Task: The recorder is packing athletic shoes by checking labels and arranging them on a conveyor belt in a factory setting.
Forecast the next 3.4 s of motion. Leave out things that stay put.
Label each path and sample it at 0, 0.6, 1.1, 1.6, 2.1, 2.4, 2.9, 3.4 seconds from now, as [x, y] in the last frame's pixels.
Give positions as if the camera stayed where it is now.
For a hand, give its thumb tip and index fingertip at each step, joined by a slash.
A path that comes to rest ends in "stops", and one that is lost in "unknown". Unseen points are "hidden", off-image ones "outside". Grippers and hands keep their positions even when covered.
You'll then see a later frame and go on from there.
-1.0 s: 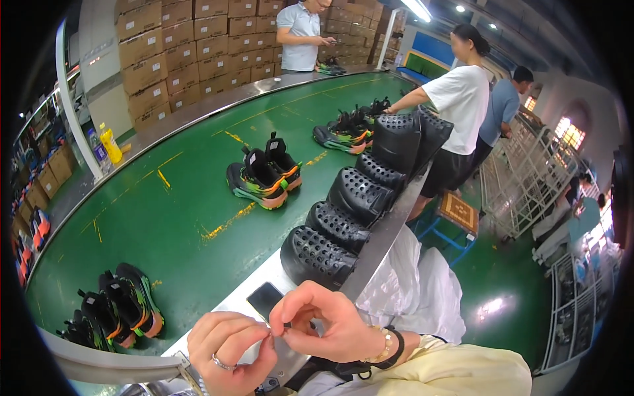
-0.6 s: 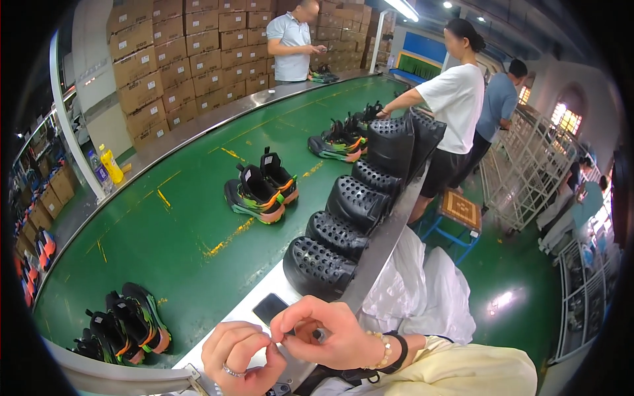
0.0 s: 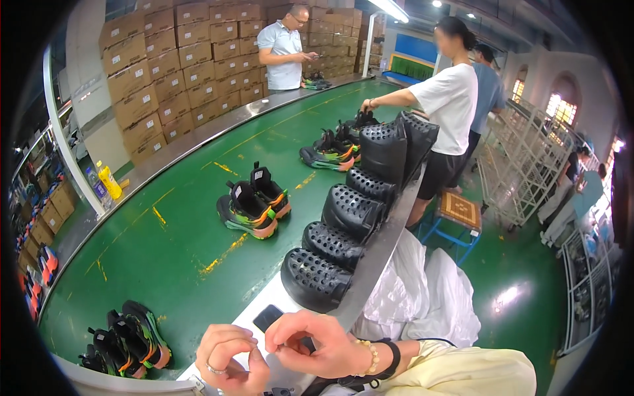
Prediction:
left hand: [256, 345]/[256, 342] [276, 342]/[267, 336] [266, 340]/[263, 336] [264, 333]/[260, 327] [280, 327]/[282, 324] [281, 328]/[284, 324] [280, 327]/[281, 323] [255, 245]/[243, 228]
right hand: [278, 352]/[276, 341] [287, 339]/[287, 315] [284, 335]/[278, 324] [289, 329]/[285, 317] [295, 330]/[289, 315] [296, 329]/[291, 312] [293, 328]/[290, 311] [358, 242]/[368, 224]

